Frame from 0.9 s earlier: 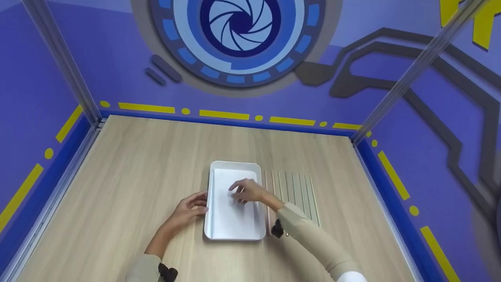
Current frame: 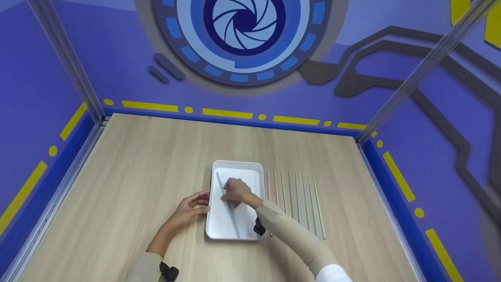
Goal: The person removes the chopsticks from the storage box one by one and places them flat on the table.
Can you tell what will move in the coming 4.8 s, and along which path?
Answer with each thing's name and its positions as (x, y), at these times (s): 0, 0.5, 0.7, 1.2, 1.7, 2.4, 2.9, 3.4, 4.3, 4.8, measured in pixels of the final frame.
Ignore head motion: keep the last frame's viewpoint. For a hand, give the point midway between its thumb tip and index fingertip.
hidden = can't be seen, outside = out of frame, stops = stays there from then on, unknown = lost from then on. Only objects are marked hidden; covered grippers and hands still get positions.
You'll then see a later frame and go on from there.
light blue chopstick: (228, 204) (236, 200) (237, 198) (239, 198) (243, 197) (254, 195) (267, 196) (284, 200) (310, 200) (327, 199)
right hand: (226, 197) (234, 196) (235, 194) (238, 193) (241, 191) (252, 189) (265, 190) (282, 192) (309, 192) (326, 191)

